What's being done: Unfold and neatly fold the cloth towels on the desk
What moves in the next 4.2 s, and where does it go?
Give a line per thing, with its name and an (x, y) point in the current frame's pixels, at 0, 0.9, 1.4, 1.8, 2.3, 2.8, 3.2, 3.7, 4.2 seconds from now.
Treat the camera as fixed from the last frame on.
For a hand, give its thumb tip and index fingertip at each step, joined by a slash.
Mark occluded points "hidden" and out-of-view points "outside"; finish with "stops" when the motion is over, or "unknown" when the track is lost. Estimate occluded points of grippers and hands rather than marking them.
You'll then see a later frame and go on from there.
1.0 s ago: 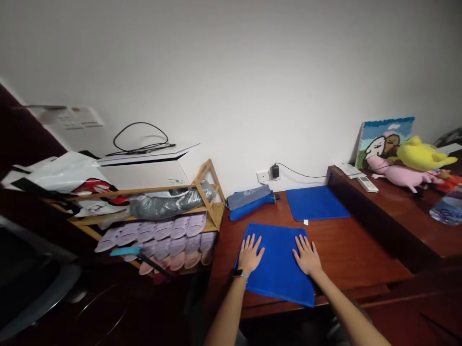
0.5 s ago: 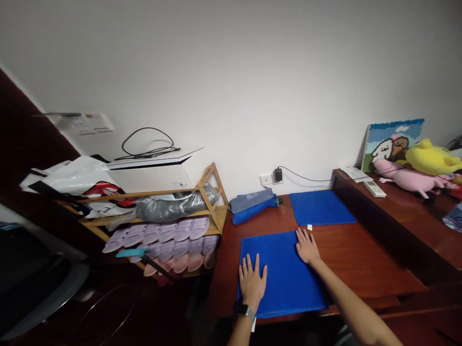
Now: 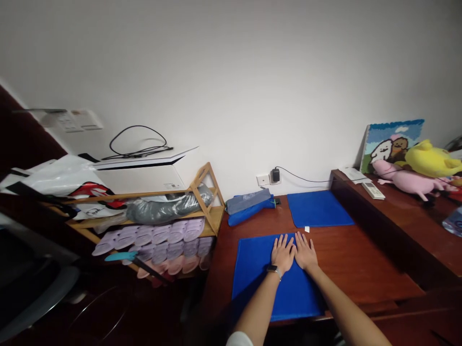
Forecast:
left hand: (295, 246)/(294, 237) (255, 245)/(254, 233) (280, 245)/(274, 233) (251, 249)/(245, 237) (274, 255)/(273, 241) (262, 267)/(254, 253) (247, 272)/(245, 260) (305, 288)/(300, 266) (255, 272)/(250, 257)
right hand: (295, 245)/(296, 234) (294, 243)/(297, 232) (293, 243)/(296, 231) (294, 242)/(297, 232) (297, 258)/(299, 245) (297, 258)/(300, 245) (300, 267)/(302, 252) (304, 285)/(304, 267) (301, 280)/(304, 263)

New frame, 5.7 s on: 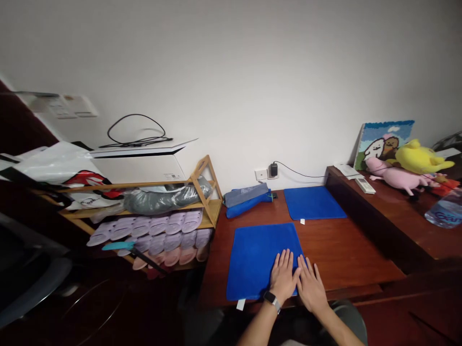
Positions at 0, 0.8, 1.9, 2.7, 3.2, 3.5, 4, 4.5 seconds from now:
bright blue square towel: (266, 259) (269, 260) (269, 263) (269, 260) (268, 259) (268, 260) (268, 262) (278, 264)
left hand: (299, 268)/(295, 250) (241, 290)/(237, 271) (244, 245)/(238, 235) (274, 241)/(273, 229) (240, 235)/(238, 226) (243, 279)/(246, 270) (227, 311)/(239, 301) (227, 268)/(231, 263)
right hand: (295, 275)/(296, 259) (291, 245)/(293, 234) (286, 234)/(290, 224) (291, 249)/(295, 237) (291, 249)/(295, 237) (296, 260)/(293, 250) (316, 298)/(305, 293) (334, 257)/(327, 252)

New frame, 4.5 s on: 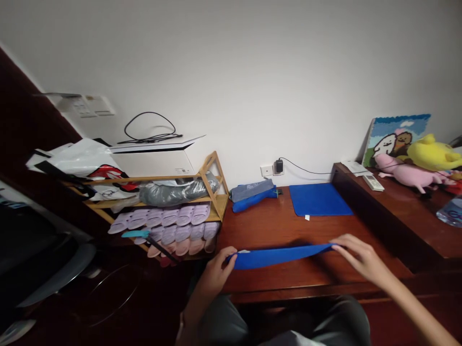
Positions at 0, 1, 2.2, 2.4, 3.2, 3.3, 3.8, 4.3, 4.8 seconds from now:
bright blue square towel: (282, 256) (322, 260) (318, 194) (317, 195) (316, 194) (317, 193) (318, 187) (317, 194) (313, 196)
left hand: (233, 256)/(237, 252) (243, 266)/(245, 262) (299, 208)/(301, 207) (291, 226)/(295, 225) (300, 209)/(301, 208) (300, 208)/(300, 208) (299, 197)/(301, 197) (301, 214)/(302, 212) (261, 230)/(262, 222)
right hand: (336, 250)/(330, 246) (427, 266)/(410, 251) (349, 206)/(344, 203) (342, 221)/(342, 214) (345, 207)/(344, 205) (344, 207)/(343, 206) unknown

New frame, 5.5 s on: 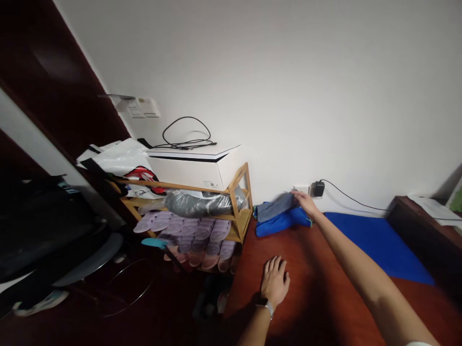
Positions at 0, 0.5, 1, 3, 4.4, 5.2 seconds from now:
gray-blue towel with white lettering: (276, 207) (299, 271) (315, 297) (349, 301) (328, 309) (326, 325)
left hand: (286, 274)/(288, 261) (287, 267)/(287, 262) (315, 342)/(306, 325) (234, 224)/(233, 224) (228, 333)/(231, 332) (260, 285)/(261, 270)
right hand: (294, 193)/(289, 192) (337, 297)/(330, 285) outside/(315, 339) outside unknown

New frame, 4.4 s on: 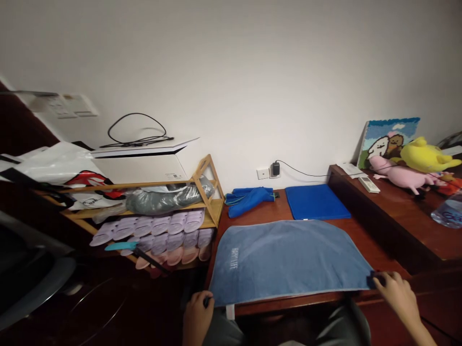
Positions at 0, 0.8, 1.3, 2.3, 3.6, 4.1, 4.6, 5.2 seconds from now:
gray-blue towel with white lettering: (287, 258) (285, 266) stops
left hand: (208, 297)/(211, 297) (232, 255)/(233, 244) (229, 241)/(229, 234) (227, 232)/(226, 231) (227, 235)/(230, 229) (233, 240)/(233, 231) stops

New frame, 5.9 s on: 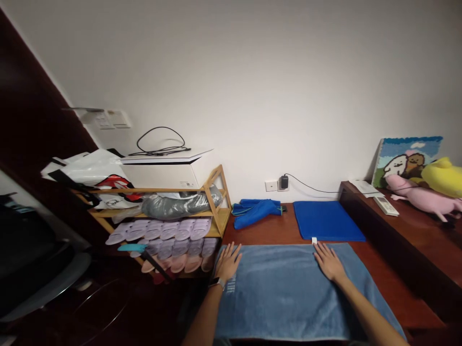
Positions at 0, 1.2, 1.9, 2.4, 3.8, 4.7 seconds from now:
gray-blue towel with white lettering: (295, 288) (292, 285) (292, 284) (290, 284) (291, 279) (291, 278)
left hand: (240, 254)/(241, 244) (241, 256)/(241, 246) (253, 262)/(254, 250) (231, 266)/(234, 257) (231, 291)/(233, 277) (272, 292)/(274, 276)
right hand: (315, 254)/(313, 243) (334, 254)/(334, 243) (303, 265)/(301, 252) (353, 271)/(348, 259) (374, 292)/(373, 276) (316, 286)/(312, 271)

